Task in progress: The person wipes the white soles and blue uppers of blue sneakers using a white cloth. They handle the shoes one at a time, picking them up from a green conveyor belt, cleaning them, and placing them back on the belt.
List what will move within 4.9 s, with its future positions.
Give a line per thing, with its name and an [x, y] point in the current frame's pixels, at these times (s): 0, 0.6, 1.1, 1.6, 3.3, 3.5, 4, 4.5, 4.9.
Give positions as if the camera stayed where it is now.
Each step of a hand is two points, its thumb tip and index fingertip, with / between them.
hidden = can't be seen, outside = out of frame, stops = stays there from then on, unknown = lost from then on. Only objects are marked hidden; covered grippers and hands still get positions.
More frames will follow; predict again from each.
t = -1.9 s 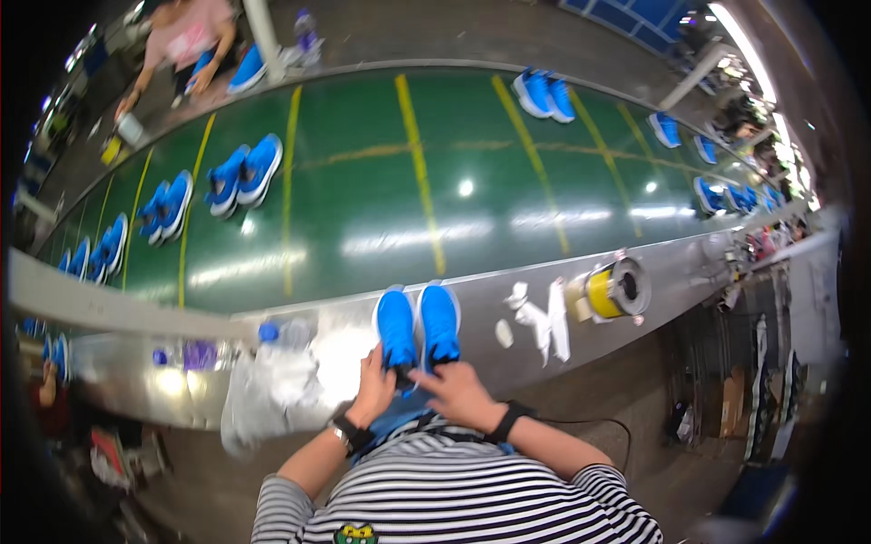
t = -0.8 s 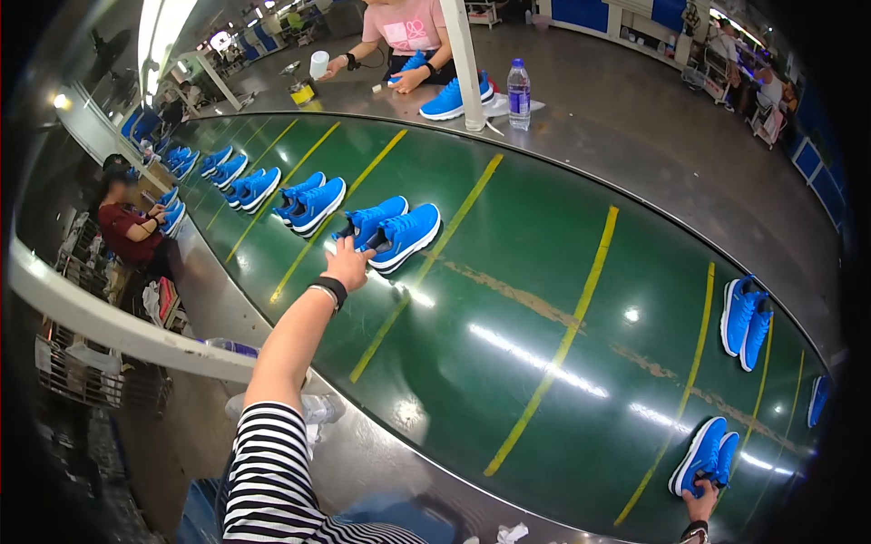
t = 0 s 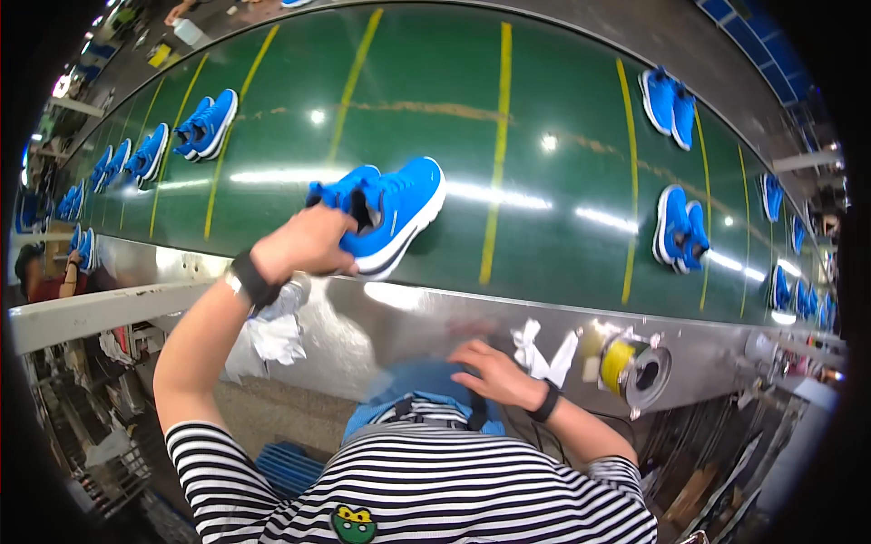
blue sneaker with white sole: [346, 194] [355, 348] [359, 350] [368, 356] [345, 363] [346, 363] [379, 353] [374, 345] [373, 342]
blue sneaker with white sole: [399, 214] [415, 345] [428, 351] [440, 351] [428, 361] stops
white cloth: [533, 356] [533, 356] [533, 356] [533, 356] [533, 356] [533, 356] [533, 356] [527, 361] [626, 398]
left hand: [350, 269]/[349, 237] [388, 407]/[387, 386] [359, 359]/[362, 345] [364, 364]/[374, 347] [350, 373]/[331, 332] [351, 373]/[331, 332] [379, 373]/[352, 327] [368, 349]/[347, 318] [365, 344]/[353, 319]
right hand: [458, 381]/[452, 362] [496, 368]/[498, 354] [445, 368]/[445, 347] [454, 370]/[450, 355] [445, 393]/[461, 357] [441, 393]/[459, 359] [447, 383]/[460, 356] [537, 339]/[544, 338] [645, 377]/[645, 374]

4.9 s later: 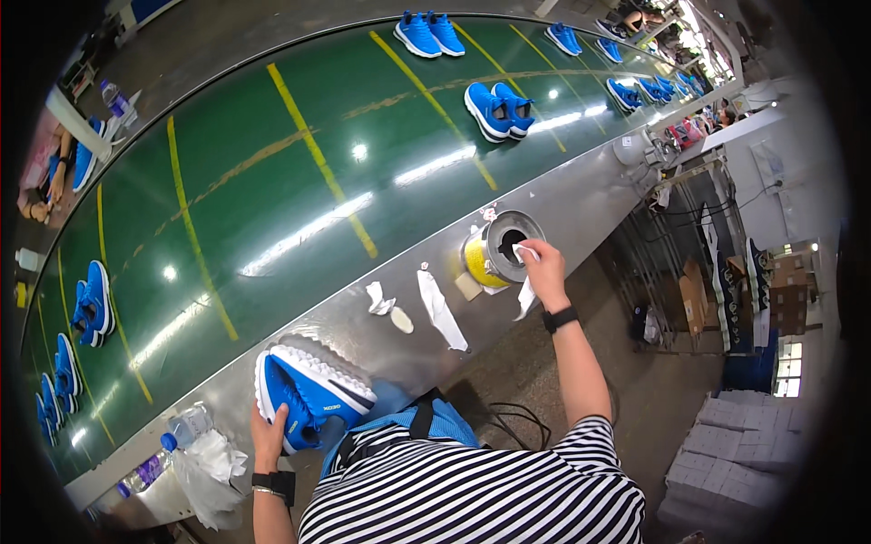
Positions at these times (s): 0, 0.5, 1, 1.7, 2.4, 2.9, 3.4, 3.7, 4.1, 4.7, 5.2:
blue sneaker with white sole: [280, 398] [279, 402] [291, 443] [290, 452] [291, 449] [292, 450] [291, 452] [285, 441] [280, 414] [288, 397] [270, 383]
blue sneaker with white sole: [327, 385] [327, 385] [327, 385] [327, 385] [327, 385] [327, 385] [327, 385] [327, 385] [327, 385] [327, 385] [311, 364]
white cloth: [525, 279] [509, 251] [399, 360] [274, 408] [281, 393] [269, 421] [268, 432] [308, 412] [362, 383] [431, 304] [431, 304]
left hand: [284, 407]/[265, 396] [281, 411]/[263, 400] [271, 434]/[268, 423] [278, 441]/[268, 418] [281, 442]/[271, 420] [275, 441]/[270, 421] [266, 434]/[271, 417] [262, 433]/[275, 418] [250, 411]/[258, 393] [257, 404]/[265, 388] [238, 392]/[258, 377]
right hand: [523, 249]/[522, 248] [511, 251]/[511, 245] [407, 336]/[405, 329] [270, 405]/[275, 401] [275, 394]/[280, 393] [274, 423]/[270, 419] [274, 436]/[269, 431] [284, 475]/[283, 475] [368, 374]/[363, 367] [360, 370]/[351, 332] [327, 330]/[310, 340]

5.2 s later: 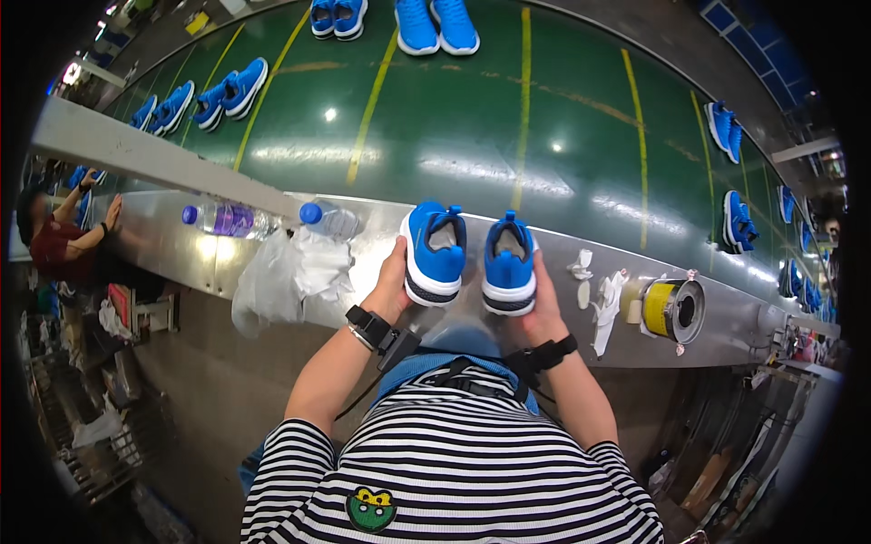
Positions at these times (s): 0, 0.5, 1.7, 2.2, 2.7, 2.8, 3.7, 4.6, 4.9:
blue sneaker with white sole: [434, 252] [442, 252] [444, 260] [451, 259] [459, 253] [464, 252] [624, 177] stops
blue sneaker with white sole: [509, 264] [494, 260] [510, 274] [509, 270] [505, 257] [509, 253] [655, 189] stops
blue sneaker with white sole: [216, 101] [216, 101] [216, 101] [216, 101] [216, 101] [216, 101] [216, 101] [245, 103] [233, 107]
blue sneaker with white sole: [245, 88] [245, 88] [245, 88] [245, 88] [245, 88] [245, 88] [245, 88] [283, 97] [260, 110]
left hand: [399, 235]/[424, 239] [418, 233]/[441, 240] [429, 287]/[436, 273] [440, 284]/[441, 263] [433, 235]/[441, 201] [437, 219]/[447, 173] unknown
right hand: [536, 251]/[510, 247] [520, 256]/[497, 251] [513, 298]/[508, 283] [509, 292]/[512, 273] [462, 326]/[456, 296] [465, 322]/[464, 294] [616, 152]/[616, 137] [476, 227]/[476, 218] [482, 229]/[484, 221]

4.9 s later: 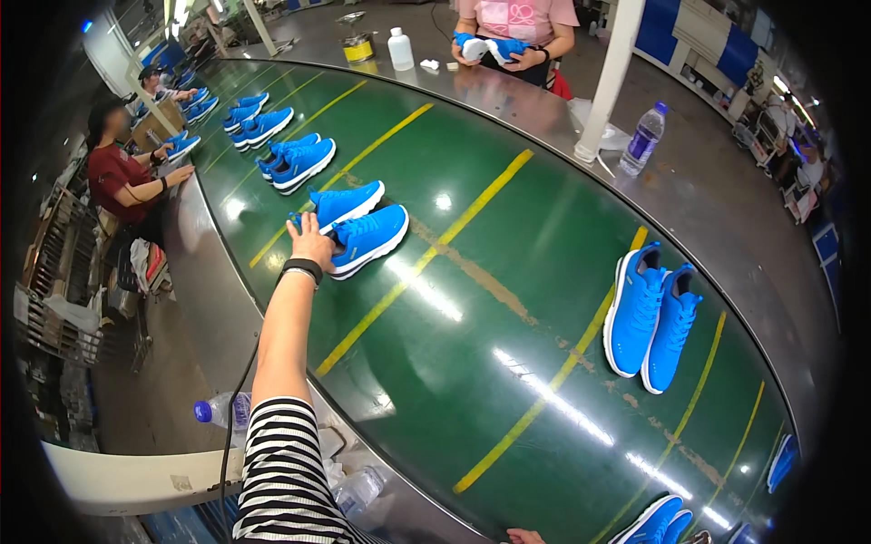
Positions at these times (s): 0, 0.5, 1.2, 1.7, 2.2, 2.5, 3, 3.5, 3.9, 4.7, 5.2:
blue sneaker with white sole: [343, 205] [339, 235] outside outside outside outside outside outside outside outside outside
blue sneaker with white sole: [369, 239] [379, 249] outside outside outside outside outside outside outside outside outside
left hand: [329, 269]/[330, 246] [372, 284]/[364, 256] outside outside outside outside/[436, 533] outside outside outside/[428, 537] [422, 540]/[435, 521] [416, 535]/[428, 515]
right hand: outside/[510, 533] outside unknown

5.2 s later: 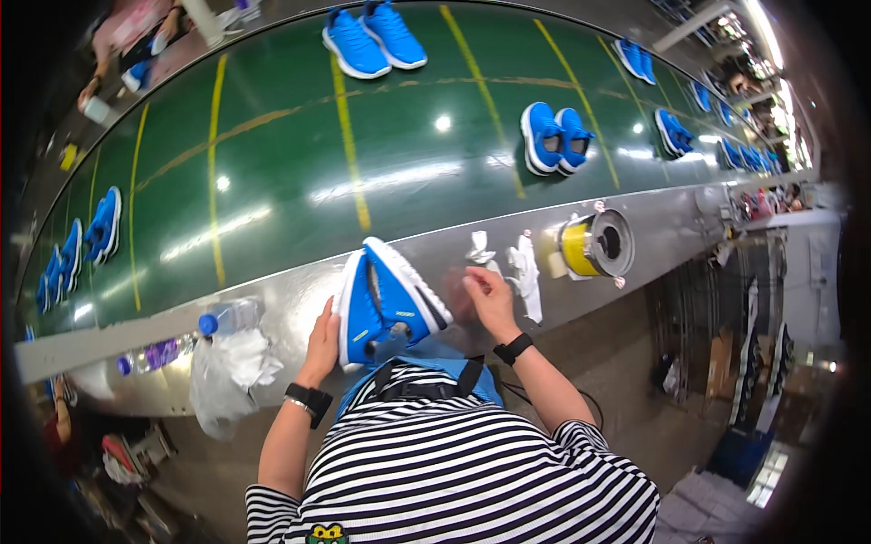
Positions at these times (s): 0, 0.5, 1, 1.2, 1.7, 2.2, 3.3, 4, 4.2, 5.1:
blue sneaker with white sole: [358, 310] [352, 311] [373, 332] [381, 337] [390, 344] stops
white cloth: [521, 269] [523, 252] [419, 283] [367, 304] [353, 301] [351, 303] [365, 288] [361, 300] [376, 314] [365, 290]
left hand: [335, 317]/[331, 299] [330, 318]/[325, 302] [343, 322]/[359, 314] [349, 325]/[358, 315] [357, 331]/[358, 314] stops
right hand: [470, 282]/[472, 270] [516, 262]/[518, 258] [431, 283]/[427, 275] [377, 300]/[376, 293] [362, 302]/[366, 299] [361, 298]/[360, 294] [365, 291]/[364, 291] [365, 297]/[363, 297] [376, 308]/[374, 307] [369, 284]/[371, 285]

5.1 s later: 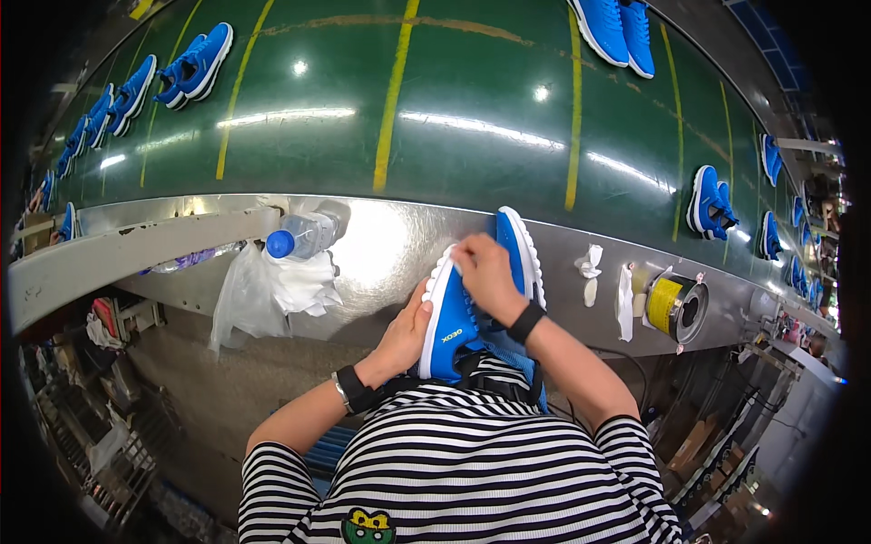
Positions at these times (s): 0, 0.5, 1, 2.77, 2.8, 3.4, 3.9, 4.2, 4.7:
blue sneaker with white sole: [446, 318] [443, 316] [443, 302] [430, 263] [424, 261] [420, 255] stops
blue sneaker with white sole: [519, 258] [519, 258] [519, 258] [516, 290] [516, 290] [502, 299] [486, 287] [487, 288] [498, 285]
white cloth: [455, 258] [433, 291] [483, 324] [613, 293] [613, 293] [613, 293] [648, 328] [674, 313] [679, 314]
left hand: [427, 303]/[426, 278] [421, 299]/[426, 281] [418, 288]/[425, 273] [399, 262]/[411, 257] [396, 262]/[405, 255] [508, 276]/[469, 228] [491, 268]/[459, 221] [492, 267]/[460, 219] [498, 271]/[466, 223]
right hand: [458, 251]/[459, 252] [441, 284]/[439, 277] [441, 364]/[440, 362] [520, 321]/[519, 273] [520, 321]/[519, 274] [569, 309]/[580, 294] [660, 319]/[662, 317] [677, 311]/[678, 309] [687, 317]/[688, 313]

